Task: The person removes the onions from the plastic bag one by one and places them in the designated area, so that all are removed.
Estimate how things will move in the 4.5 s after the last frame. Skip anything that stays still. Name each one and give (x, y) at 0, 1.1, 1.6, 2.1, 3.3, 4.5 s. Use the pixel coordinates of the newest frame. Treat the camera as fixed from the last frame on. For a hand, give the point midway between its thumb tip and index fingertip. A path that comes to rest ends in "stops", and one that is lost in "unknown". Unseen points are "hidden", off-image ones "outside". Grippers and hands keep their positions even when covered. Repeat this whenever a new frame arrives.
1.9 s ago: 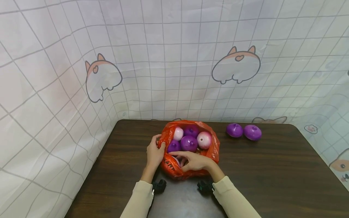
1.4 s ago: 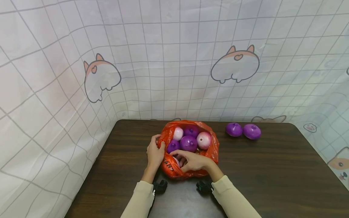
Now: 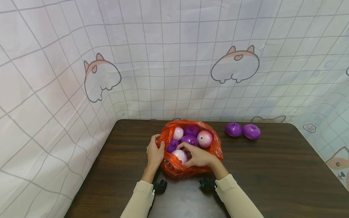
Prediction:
pale purple-white onion: (179, 157) (204, 129) (216, 126) (223, 125) (234, 127) (235, 142)
right hand: (180, 156) (205, 128) (217, 125) (223, 124) (234, 126) (235, 138)

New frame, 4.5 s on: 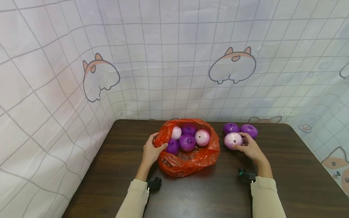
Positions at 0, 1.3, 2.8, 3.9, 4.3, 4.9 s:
right hand: (232, 138) (235, 135) (194, 132) (197, 137) stops

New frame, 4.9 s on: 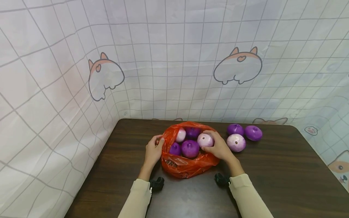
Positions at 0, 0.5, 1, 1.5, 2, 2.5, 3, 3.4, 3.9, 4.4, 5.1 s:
pale pink-white onion: (206, 140) (208, 134) (221, 129) (242, 128) (257, 135) (263, 143) (262, 146) stops
right hand: (201, 139) (204, 133) (217, 127) (238, 126) (252, 131) (256, 139) (254, 142) (255, 142) (257, 140) (267, 131) (237, 121)

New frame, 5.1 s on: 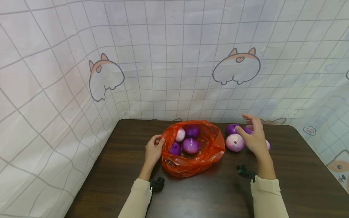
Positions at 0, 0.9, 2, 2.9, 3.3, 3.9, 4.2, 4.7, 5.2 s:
large purple onion: (190, 146) (190, 146) (190, 148) (191, 151) (191, 148) (194, 142) (197, 138) (206, 133) (215, 130)
right hand: (236, 121) (190, 135) (187, 145) (187, 148) (188, 147) (191, 141) (194, 138) (204, 133) (213, 129)

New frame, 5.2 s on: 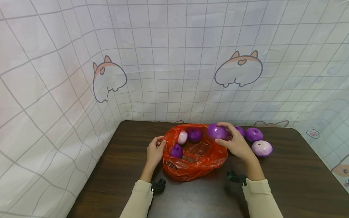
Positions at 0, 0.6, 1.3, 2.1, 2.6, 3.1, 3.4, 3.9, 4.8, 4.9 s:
large purple onion: (217, 132) (231, 129) (246, 129) (267, 137) (280, 142) (283, 144) (281, 143) (276, 141) (272, 141) (272, 141)
right hand: (214, 131) (229, 128) (242, 127) (262, 134) (273, 138) (276, 139) (275, 138) (272, 138) (268, 137) (268, 136)

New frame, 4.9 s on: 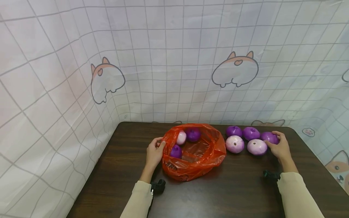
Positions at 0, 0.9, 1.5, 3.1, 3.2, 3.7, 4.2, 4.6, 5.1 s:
right hand: (265, 135) (267, 126) (226, 126) (187, 133) (187, 133) (188, 136) stops

